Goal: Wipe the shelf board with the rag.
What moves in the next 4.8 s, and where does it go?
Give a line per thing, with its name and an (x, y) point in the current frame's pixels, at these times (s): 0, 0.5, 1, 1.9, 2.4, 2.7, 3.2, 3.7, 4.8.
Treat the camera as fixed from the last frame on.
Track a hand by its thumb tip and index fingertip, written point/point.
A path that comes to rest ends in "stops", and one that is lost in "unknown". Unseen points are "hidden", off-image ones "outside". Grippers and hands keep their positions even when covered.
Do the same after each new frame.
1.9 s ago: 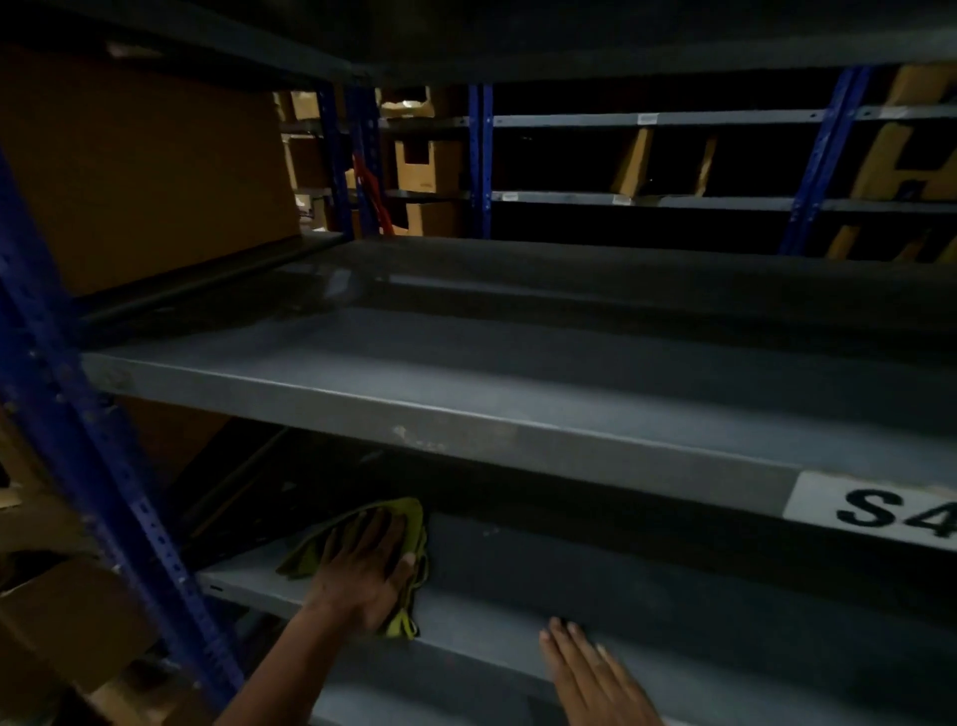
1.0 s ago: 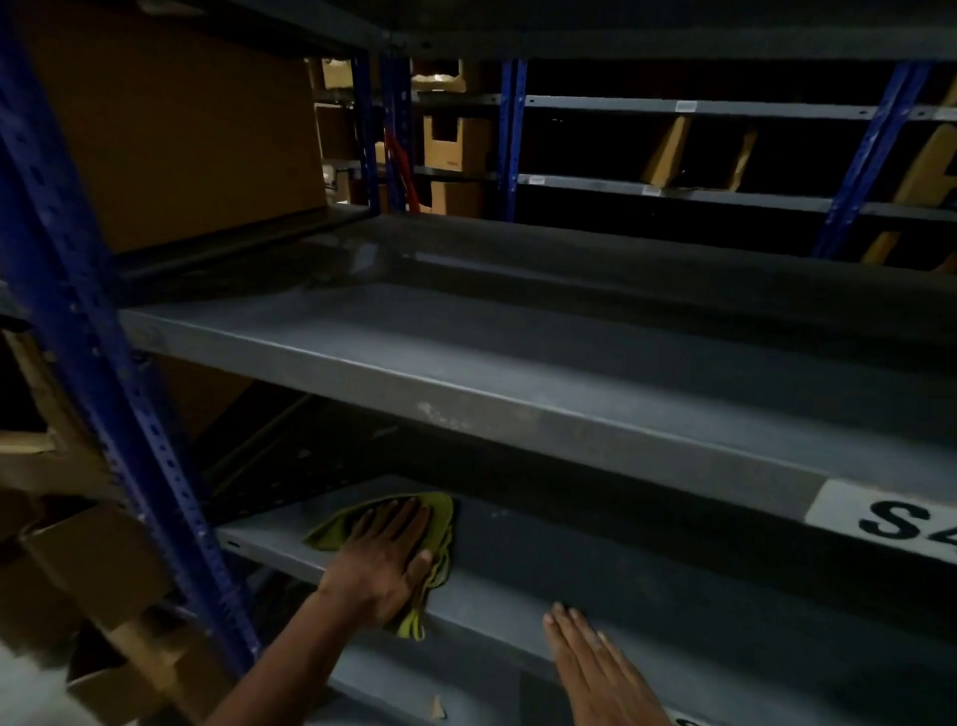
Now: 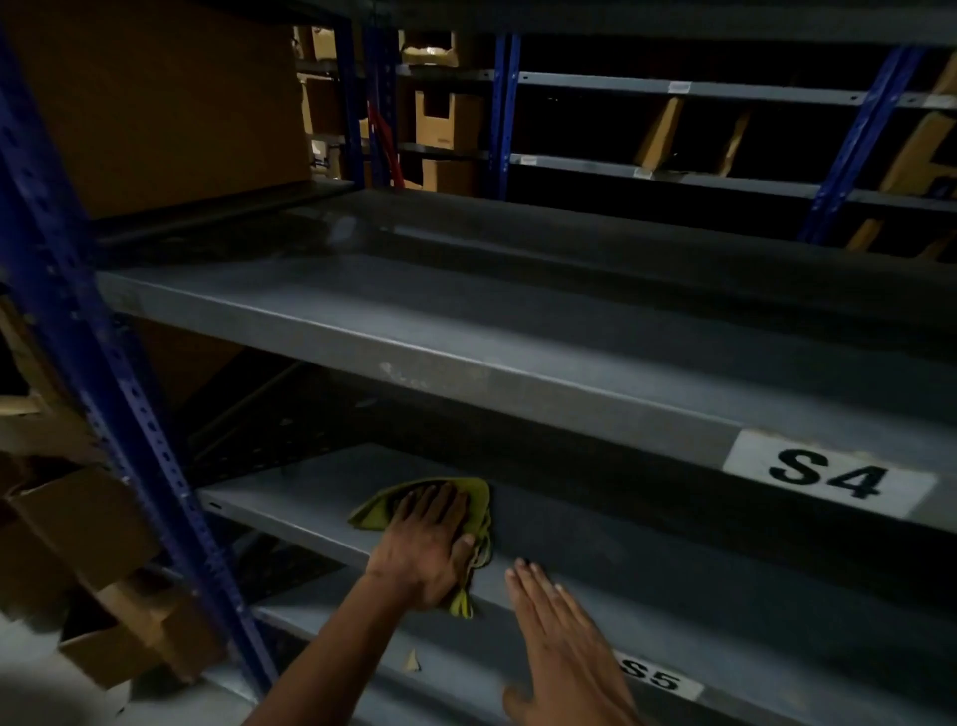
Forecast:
yellow-green rag: (437, 528) (422, 498) (406, 526) (442, 523) (489, 542) (455, 518) (529, 560) (539, 555) (577, 573)
left hand: (471, 534)/(462, 489) (455, 501)/(443, 470) (439, 529)/(431, 487) (484, 532)/(468, 487) (526, 552)/(510, 502) (494, 529)/(478, 482) (565, 567)/(554, 522) (580, 562)/(560, 512) (624, 586)/(597, 531)
right hand: (489, 685)/(512, 560) (490, 683)/(509, 560) (501, 677)/(513, 564) (588, 723)/(604, 596) outside/(610, 599) outside/(608, 598) outside/(647, 620) outside/(893, 696) outside/(887, 701)

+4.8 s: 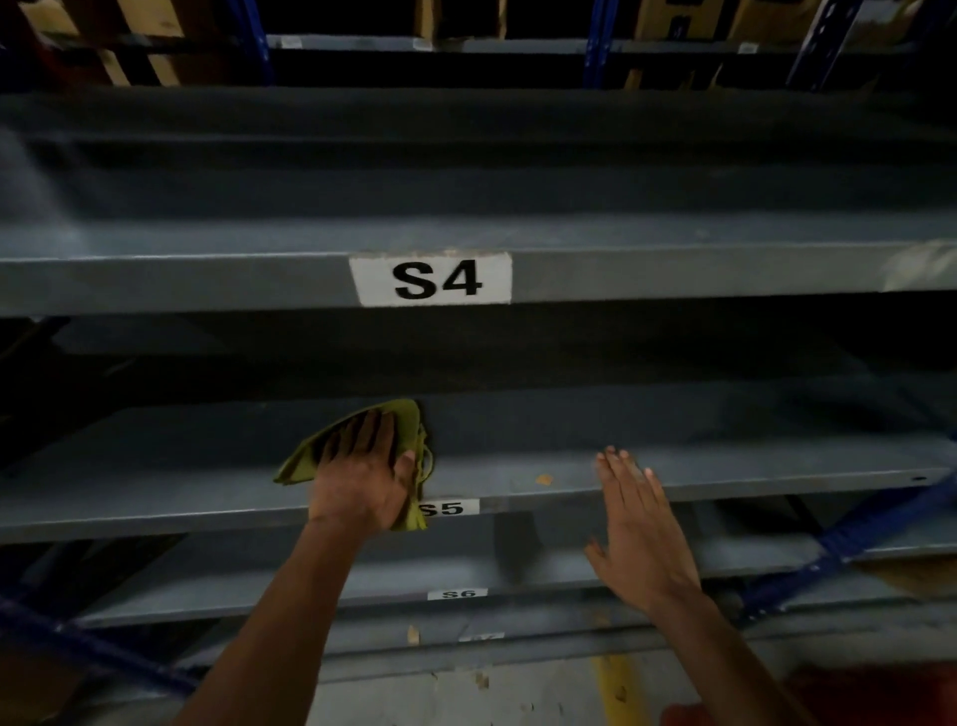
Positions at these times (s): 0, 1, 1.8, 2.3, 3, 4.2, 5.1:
yellow-green rag: (366, 454) (408, 430) (503, 439) (489, 446) (539, 449) (520, 433) (557, 449)
left hand: (408, 448)/(383, 411) (444, 426)/(425, 391) (527, 440)/(536, 405) (521, 444)/(508, 408) (579, 446)/(548, 412) (576, 432)/(518, 395) (603, 451)/(571, 415)
right hand: (583, 544)/(606, 454) (578, 547)/(602, 453) (599, 549)/(602, 451) (668, 534)/(671, 444) (668, 533)/(665, 447) (672, 521)/(670, 438) (672, 526)/(666, 449)

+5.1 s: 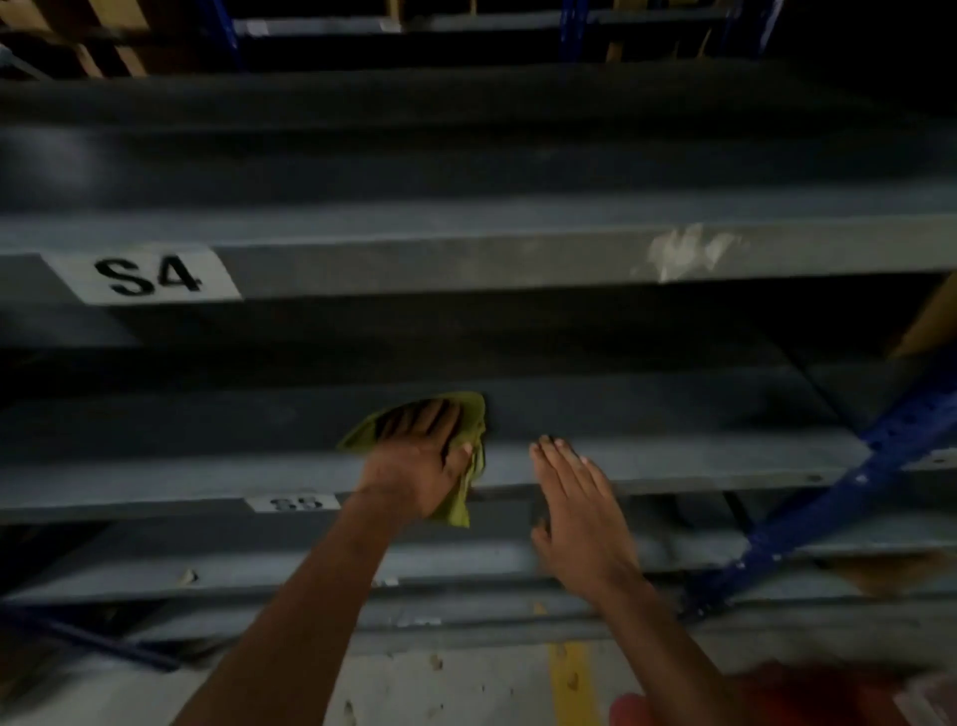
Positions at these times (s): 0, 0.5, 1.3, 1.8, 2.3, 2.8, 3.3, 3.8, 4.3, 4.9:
yellow-green rag: (426, 442) (466, 461) (524, 435) (522, 407) (610, 457) (577, 459) (567, 453) stops
left hand: (466, 445)/(452, 406) (498, 464)/(496, 424) (560, 435)/(549, 395) (560, 406)/(545, 370) (650, 459)/(645, 414) (615, 458)/(602, 417) (605, 449)/(587, 407) stops
right hand: (539, 522)/(538, 443) (582, 523)/(591, 440) (614, 541)/(621, 451) (650, 521)/(672, 437) (649, 535)/(657, 458) (656, 542)/(665, 456) (646, 553)/(663, 461) (648, 550)/(662, 459) (640, 543)/(664, 455) (646, 530)/(667, 447)

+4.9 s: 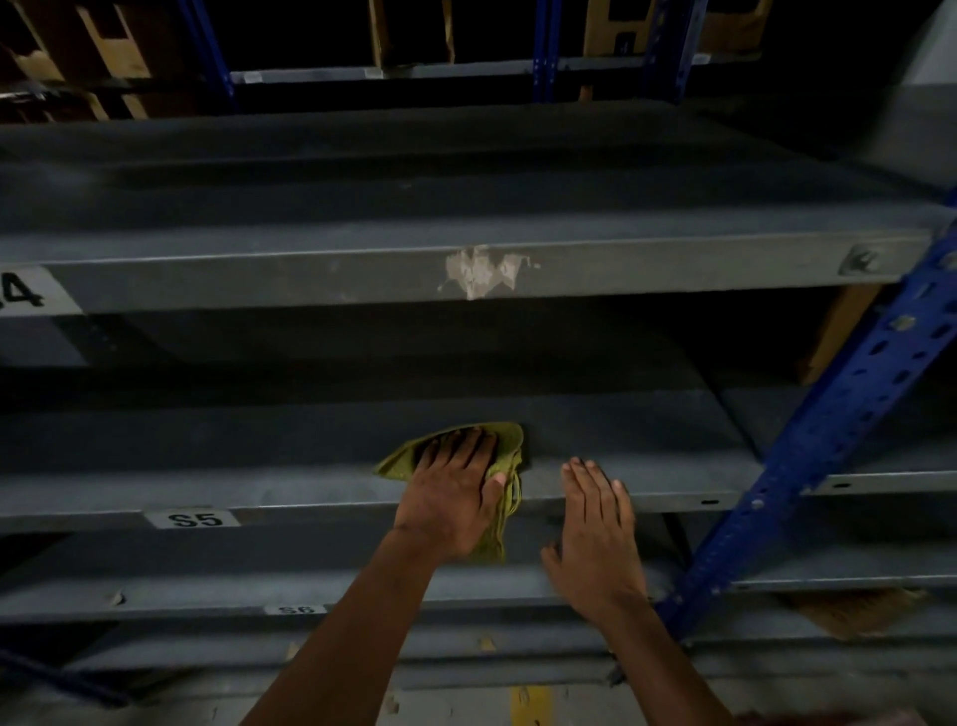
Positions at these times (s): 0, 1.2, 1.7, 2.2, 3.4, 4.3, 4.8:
yellow-green rag: (462, 475) (429, 439) (523, 451) (499, 470) (560, 428) (682, 445) (630, 483)
left hand: (498, 472)/(491, 432) (474, 432)/(443, 397) (558, 449)/(553, 409) (530, 473)/(529, 435) (598, 424)/(592, 386) (717, 455)/(724, 418) (654, 508)/(680, 464)
right hand: (548, 556)/(570, 471) (537, 570)/(568, 483) (544, 577)/(563, 479) (600, 551)/(627, 469) (610, 563)/(655, 476) (650, 601)/(672, 522) (659, 613)/(678, 537)

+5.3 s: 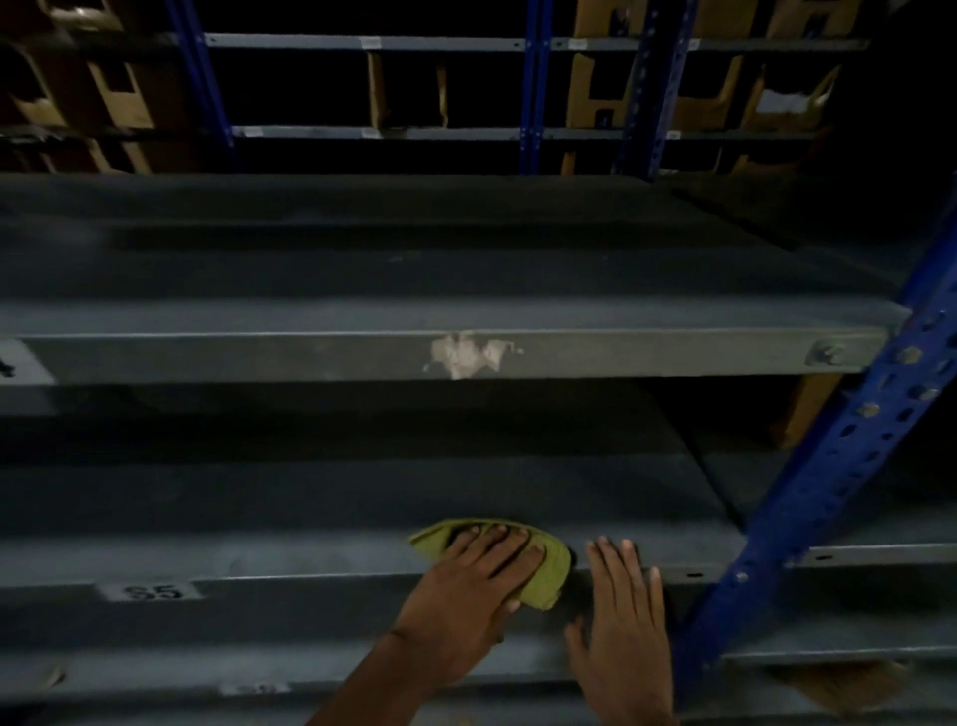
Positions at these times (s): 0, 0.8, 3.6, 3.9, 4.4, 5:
yellow-green rag: (496, 561) (331, 565) (145, 675) (148, 683) (272, 558) (255, 523)
left hand: (519, 597)/(543, 542) (355, 599)/(373, 550) (76, 611)/(227, 576) (45, 617)/(211, 593) (153, 571)/(192, 551) (296, 550)/(300, 518)
right hand: (566, 653)/(585, 552) (559, 637)/(581, 549) (244, 570)/(250, 585) (186, 605)/(249, 571) (293, 573)/(305, 546) (279, 603)/(281, 542)

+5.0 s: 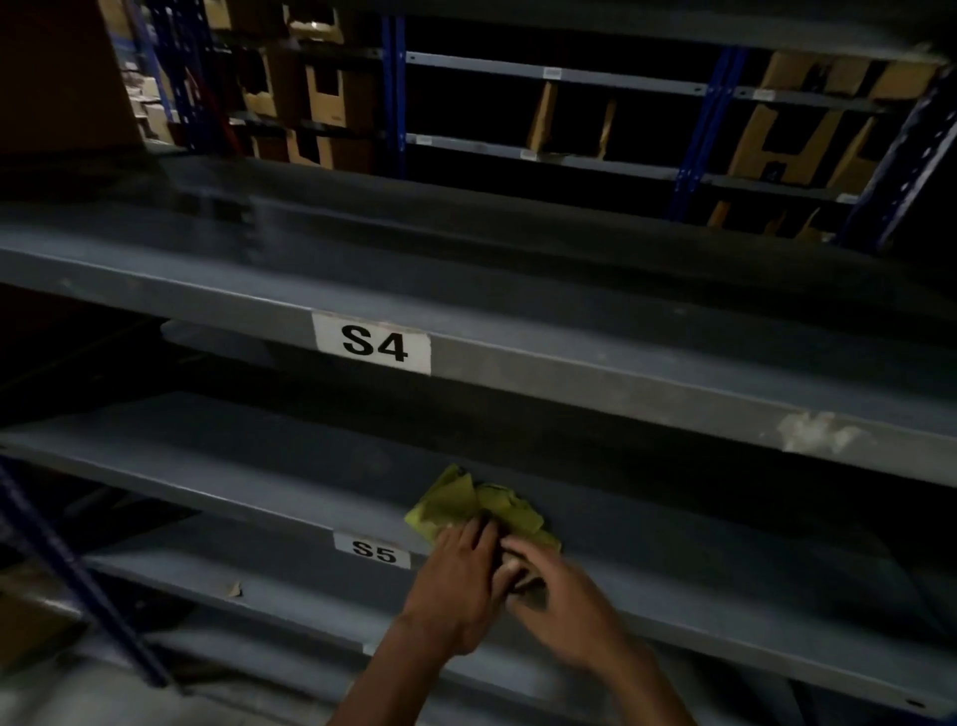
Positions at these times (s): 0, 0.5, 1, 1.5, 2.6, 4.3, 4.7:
yellow-green rag: (478, 518) (305, 464) (330, 455) (208, 444) (396, 515) (427, 526) (462, 532)
left hand: (519, 556)/(510, 524) (368, 474)/(311, 440) (371, 469)/(350, 436) (257, 458)/(234, 432) (448, 554)/(415, 496) (445, 652)/(453, 574) unknown
right hand: (501, 601)/(497, 542) (555, 559)/(565, 524) (563, 572)/(569, 531) (548, 548)/(568, 532) (562, 561)/(569, 528) (558, 572)/(574, 555) (561, 576)/(575, 559)

